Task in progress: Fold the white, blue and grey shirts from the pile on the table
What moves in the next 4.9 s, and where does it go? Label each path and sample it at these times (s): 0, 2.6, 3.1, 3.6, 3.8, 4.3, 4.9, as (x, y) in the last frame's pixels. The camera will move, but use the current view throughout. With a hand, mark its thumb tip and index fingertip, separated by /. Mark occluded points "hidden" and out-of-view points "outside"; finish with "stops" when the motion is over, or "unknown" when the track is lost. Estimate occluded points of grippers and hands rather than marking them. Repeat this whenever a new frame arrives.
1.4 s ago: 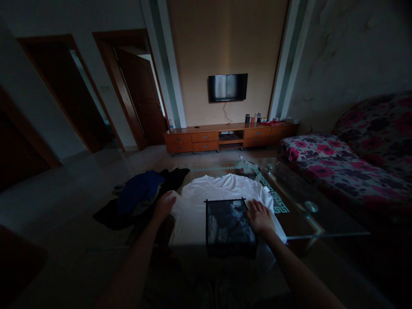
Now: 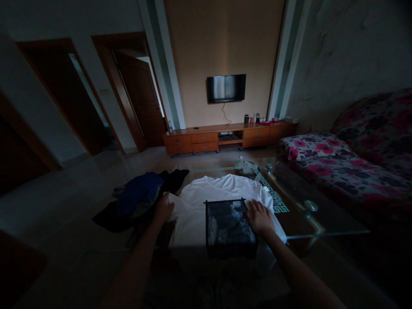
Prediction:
left hand: (171, 204)/(170, 192) (199, 216)/(200, 205) stops

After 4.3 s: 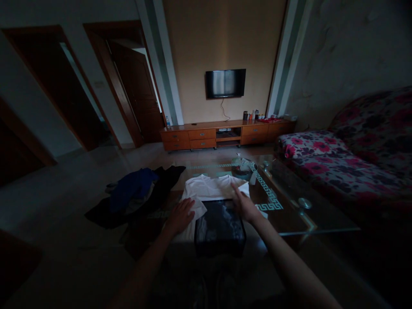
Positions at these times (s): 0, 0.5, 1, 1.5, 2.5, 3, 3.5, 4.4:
white T-shirt with dark print: (219, 215) (219, 214) (219, 214) (219, 213) (219, 210) (220, 207) (219, 206) (217, 222)
left hand: (193, 213)/(195, 202) (193, 213)/(194, 202) (193, 213)/(194, 202) (192, 200)/(193, 200) (196, 183)/(195, 185) (196, 193)/(194, 185) (188, 195)/(187, 189) (169, 261)/(164, 260)
right hand: (238, 205)/(235, 186) (255, 222)/(245, 207) (255, 210)/(256, 211) (238, 193)/(242, 188) (233, 179)/(236, 178) (231, 187)/(233, 179) (242, 183)/(243, 179) unknown

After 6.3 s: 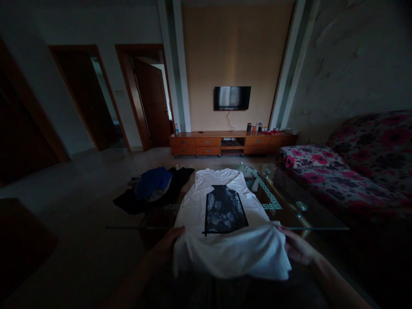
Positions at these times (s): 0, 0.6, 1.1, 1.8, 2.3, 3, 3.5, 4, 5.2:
white T-shirt with dark print: (226, 221) (227, 221) (227, 221) (226, 211) (226, 211) (226, 211) (224, 208) (224, 205) (225, 195)
right hand: (275, 233)/(270, 232) (278, 238)/(269, 219) (293, 234)/(284, 225) (320, 225)/(313, 222) unknown

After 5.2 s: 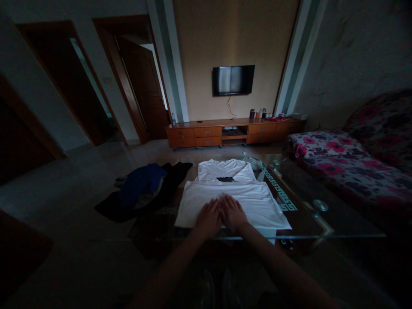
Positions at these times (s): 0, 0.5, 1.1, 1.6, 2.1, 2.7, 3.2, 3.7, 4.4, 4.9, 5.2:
white T-shirt with dark print: (229, 197) (227, 197) (226, 208) (226, 208) (227, 208) (226, 207) (226, 206) (226, 207) (226, 204) (226, 207) (226, 211)
left hand: (220, 214)/(222, 203) (195, 212)/(191, 199) (198, 212)/(197, 207) (194, 192)/(195, 187) (193, 191)/(193, 190) (190, 187)/(191, 187) (219, 203)/(220, 193) (192, 196)/(188, 188) (209, 206)/(207, 194) (191, 203)/(186, 193) (189, 210)/(183, 198)

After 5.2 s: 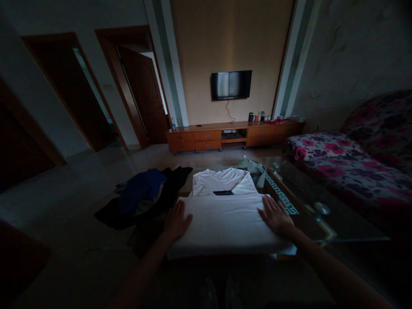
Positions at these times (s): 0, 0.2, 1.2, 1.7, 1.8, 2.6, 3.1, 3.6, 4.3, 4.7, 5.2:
white T-shirt with dark print: (227, 215) (227, 215) (226, 216) (230, 222) (229, 223) (227, 215) (230, 225) stops
left hand: (190, 215)/(184, 203) (190, 216)/(183, 204) (193, 200)/(192, 200) (195, 179)/(193, 179) (195, 177)/(193, 175) (190, 175)/(194, 173) (186, 239)/(195, 227) (198, 230)/(205, 222) (193, 247)/(205, 242) (188, 224)/(189, 216) (188, 214)/(188, 215)
right hand: (260, 211)/(263, 198) (261, 211)/(263, 199) (257, 201)/(258, 196) (250, 174)/(250, 172) (250, 173)/(251, 171) (254, 172)/(256, 173) (267, 224)/(262, 212) (252, 223)/(249, 219) (259, 237)/(257, 239) (268, 223)/(267, 215) unknown

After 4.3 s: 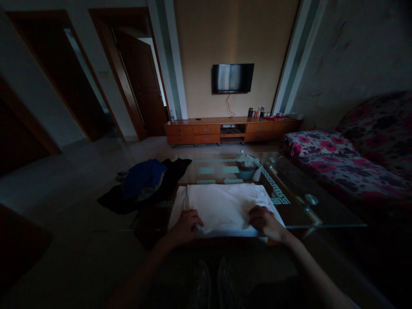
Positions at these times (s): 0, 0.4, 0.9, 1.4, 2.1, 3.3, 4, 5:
left hand: (192, 230)/(203, 226) (187, 211)/(188, 204) (187, 202)/(187, 203) (185, 202)/(184, 206) (188, 187)/(189, 187) (201, 198)/(203, 190) (215, 191)/(215, 189) (204, 188)/(200, 180)
right hand: (252, 222)/(251, 224) (261, 211)/(261, 205) unknown

